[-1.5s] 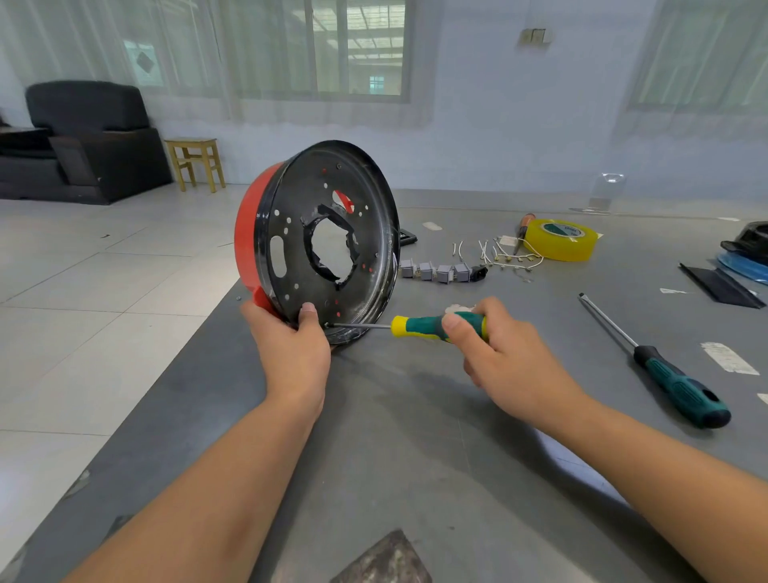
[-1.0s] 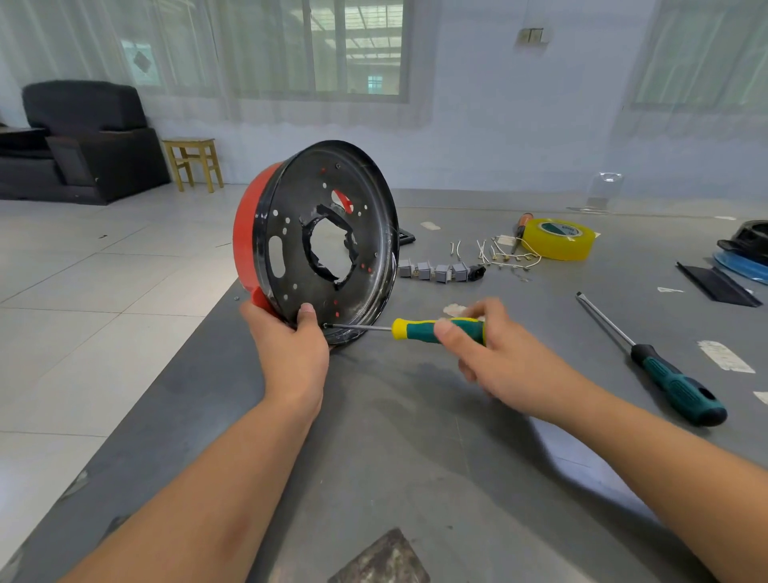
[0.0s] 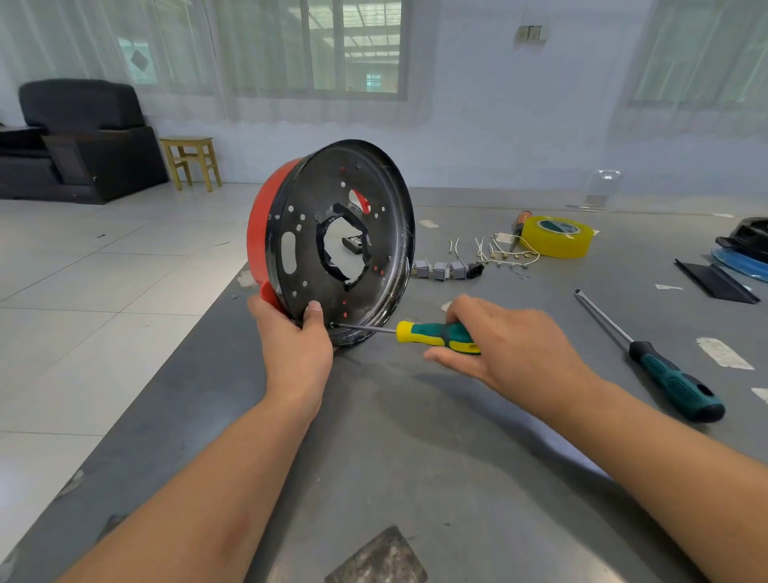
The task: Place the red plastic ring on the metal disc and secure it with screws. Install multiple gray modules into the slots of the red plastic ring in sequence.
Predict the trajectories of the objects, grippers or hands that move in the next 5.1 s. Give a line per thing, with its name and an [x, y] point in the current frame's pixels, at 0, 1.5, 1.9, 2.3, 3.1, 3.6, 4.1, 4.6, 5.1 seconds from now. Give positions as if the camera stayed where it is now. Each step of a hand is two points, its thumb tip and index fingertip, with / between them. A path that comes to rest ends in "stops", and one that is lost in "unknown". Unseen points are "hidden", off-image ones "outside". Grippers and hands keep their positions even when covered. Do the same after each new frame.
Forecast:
red plastic ring on black metal disc: [332, 244] [346, 243] [332, 238] [345, 239] [373, 307] [369, 332] [380, 350] [375, 362] [341, 347]
yellow and green screwdriver: [421, 333] [424, 360] [470, 346] [555, 319] [582, 342] stops
left hand: [315, 298]/[291, 278] [322, 301]/[306, 284] [315, 299]/[286, 280] [322, 295]/[296, 279] [364, 403]/[345, 334] [383, 425]/[367, 346] [379, 374]/[377, 356] [300, 321]/[321, 316] [356, 357]/[334, 399]
right hand: [430, 355]/[456, 322] [409, 356]/[435, 370] [464, 345]/[480, 358] [554, 320]/[574, 330] [509, 298]/[503, 280] [450, 328]/[452, 296] [581, 342]/[579, 335] [474, 359]/[449, 311] [413, 379]/[419, 308]

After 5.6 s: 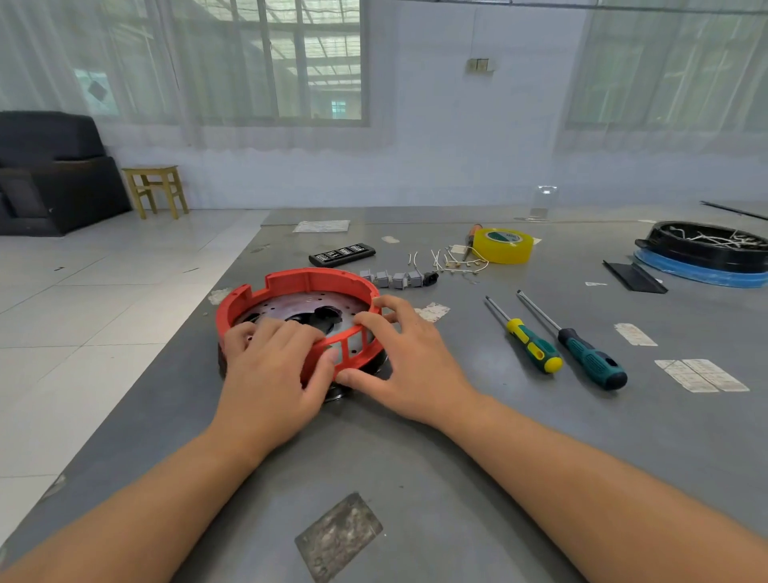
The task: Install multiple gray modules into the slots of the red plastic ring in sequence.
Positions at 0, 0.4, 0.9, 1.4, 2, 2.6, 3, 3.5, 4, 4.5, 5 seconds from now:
red plastic ring on black metal disc: [305, 329] [290, 316] [291, 308] stops
gray socket module: [366, 278] [366, 278] [366, 278] [356, 270] [327, 321] [312, 335] [307, 332] stops
left hand: [324, 348]/[315, 352] [294, 329]/[285, 338] [281, 319]/[286, 322] [279, 319]/[281, 318] [298, 325]/[302, 320] [315, 342]/[316, 319] [309, 341]/[314, 309] [312, 342]/[314, 310] [304, 338]/[308, 327] [305, 331]/[294, 304] [300, 331]/[295, 320]
right hand: [339, 373]/[355, 315] [394, 313]/[395, 292] [365, 277]/[368, 265] [362, 273]/[362, 259] [336, 336]/[340, 301] [320, 343]/[322, 318] [328, 342]/[322, 319] [328, 333]/[320, 312] [325, 337]/[329, 327] [322, 338]/[326, 330] [319, 332]/[323, 327]

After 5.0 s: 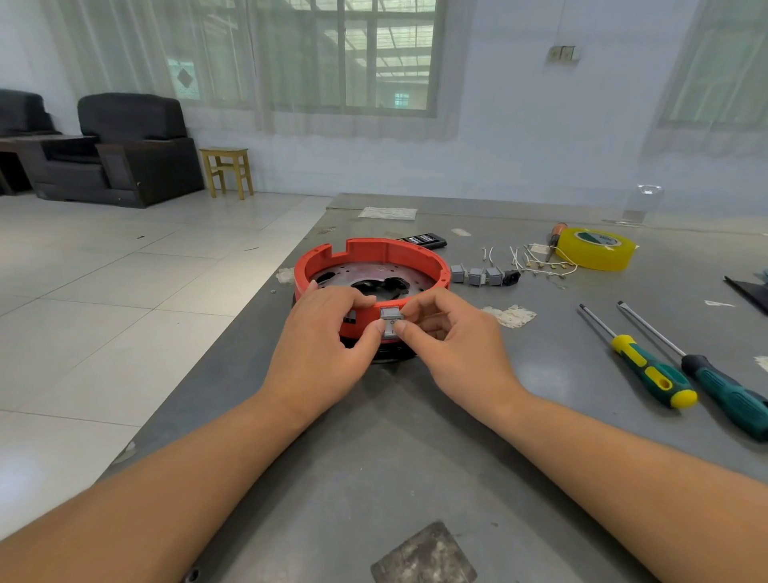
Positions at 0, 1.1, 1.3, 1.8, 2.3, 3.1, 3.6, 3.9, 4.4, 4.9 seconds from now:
red plastic ring on black metal disc: [373, 297] [372, 297] [373, 298] [374, 298] [361, 301] [351, 293] [355, 298] [355, 298] [365, 307] [364, 308]
gray socket module: [391, 322] [388, 322] [389, 322] [388, 320] [362, 322] stops
gray socket module: [458, 274] [458, 274] [458, 274] [458, 274] [458, 274] [458, 274] [448, 274] [464, 304] [429, 337] [411, 335]
left hand: [377, 320]/[370, 307] [374, 324]/[362, 303] [375, 320]/[363, 303] [375, 315]/[363, 305] [375, 317]/[367, 303] [361, 305]/[364, 299] [362, 307]/[363, 299] [366, 317]/[366, 305] [400, 346]/[395, 315] [404, 350]/[401, 313]
right hand: [397, 324]/[403, 319] [407, 323]/[406, 299] [404, 320]/[405, 299] [404, 320]/[407, 302] [396, 320]/[411, 283] [461, 279]/[460, 256] [448, 283]/[449, 266] [448, 315]/[448, 285] [422, 351]/[422, 316] [423, 349]/[417, 312]

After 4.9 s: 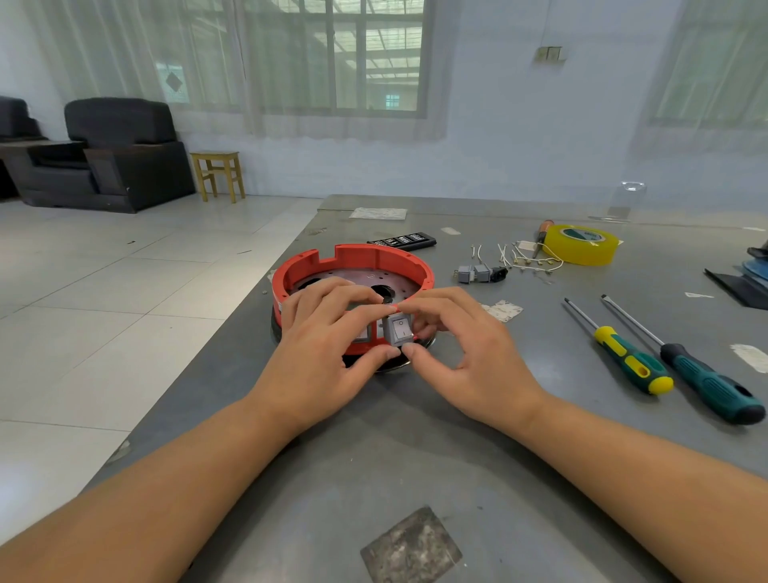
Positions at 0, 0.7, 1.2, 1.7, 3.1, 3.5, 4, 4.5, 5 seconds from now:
gray socket module: [398, 329] [399, 333] [391, 332] [389, 330] [383, 338] [383, 337] [364, 332] stops
left hand: [392, 344]/[389, 308] [354, 315]/[359, 291] [353, 316]/[369, 302] [365, 322]/[371, 308] [377, 338]/[344, 319] [377, 331]/[344, 319] [375, 334]/[345, 319] [358, 316]/[364, 312] [361, 312]/[369, 307]
right hand: [411, 343]/[404, 307] [412, 341]/[407, 315] [405, 337]/[402, 316] [397, 335]/[397, 316] [388, 332]/[404, 316] [390, 333]/[405, 319] [406, 324]/[416, 282] [440, 307]/[447, 281] [461, 272]/[471, 254]

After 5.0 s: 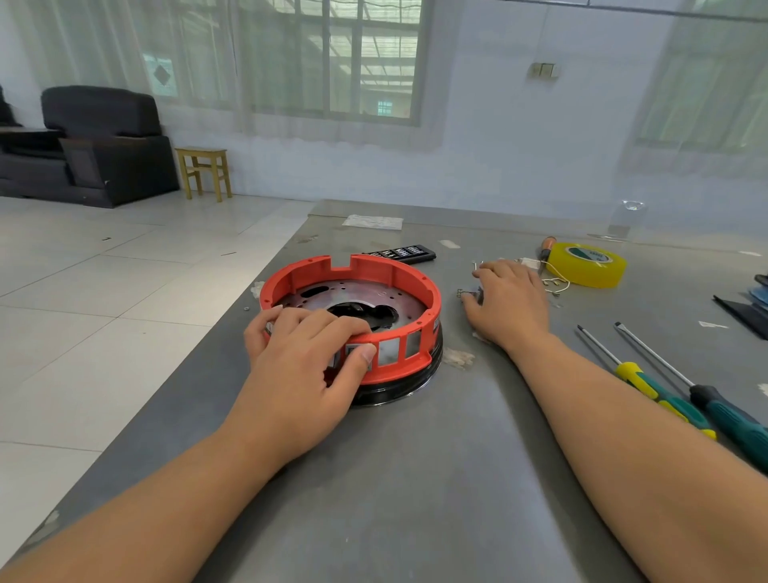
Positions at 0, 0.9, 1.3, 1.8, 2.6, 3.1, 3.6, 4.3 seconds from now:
red plastic ring on black metal disc: [352, 326] [352, 326] [360, 342] [366, 347] stops
gray socket module: [473, 296] [466, 357] [432, 395] [417, 389] [410, 384] [409, 381] [403, 384] [399, 387]
left hand: [362, 346]/[370, 336] [366, 360]/[373, 347] [415, 386]/[405, 365] [408, 385]/[393, 378] [362, 356]/[375, 329] [400, 375]/[372, 352] [395, 383]/[370, 355] [389, 373]/[367, 357]
right hand: [467, 292]/[477, 273] [449, 369]/[465, 351] [417, 405]/[418, 364] [414, 403]/[421, 364] [416, 391]/[423, 361] [404, 387]/[411, 356] [415, 368]/[418, 341] [400, 371]/[417, 356]

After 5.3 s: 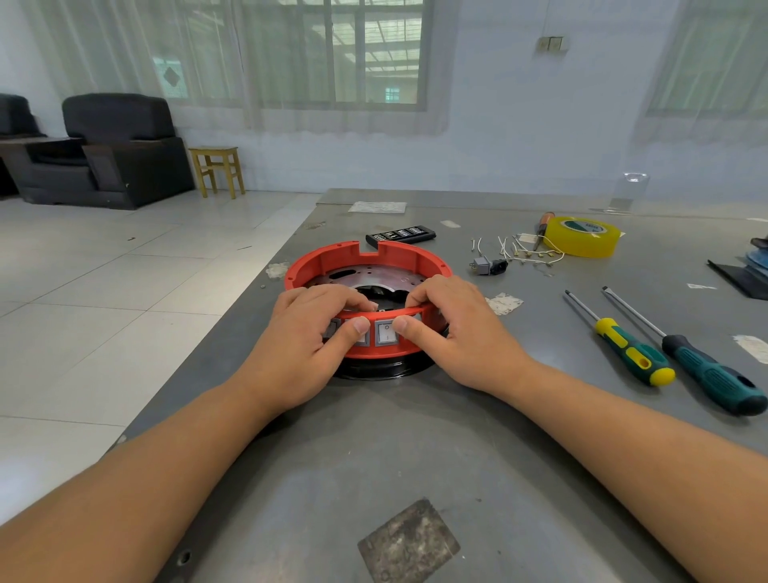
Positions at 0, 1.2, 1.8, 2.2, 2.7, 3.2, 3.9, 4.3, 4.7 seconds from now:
gray socket module: [482, 266] [482, 266] [482, 266] [474, 268] [475, 288] [435, 329] [411, 332] [412, 334] [405, 328]
left hand: [361, 317]/[370, 306] [386, 315]/[389, 300] [390, 312]/[397, 307] [391, 313]/[397, 309] [377, 312]/[383, 302] [390, 329]/[390, 301] [404, 340]/[393, 320] [366, 316]/[373, 295] [366, 313]/[380, 303]
right hand: [397, 317]/[409, 312] [465, 281]/[463, 274] [487, 274]/[486, 251] [472, 272]/[470, 258] [461, 298]/[463, 277] [420, 344]/[423, 301] [413, 344]/[409, 310] [425, 340]/[415, 310] [419, 336]/[413, 311]

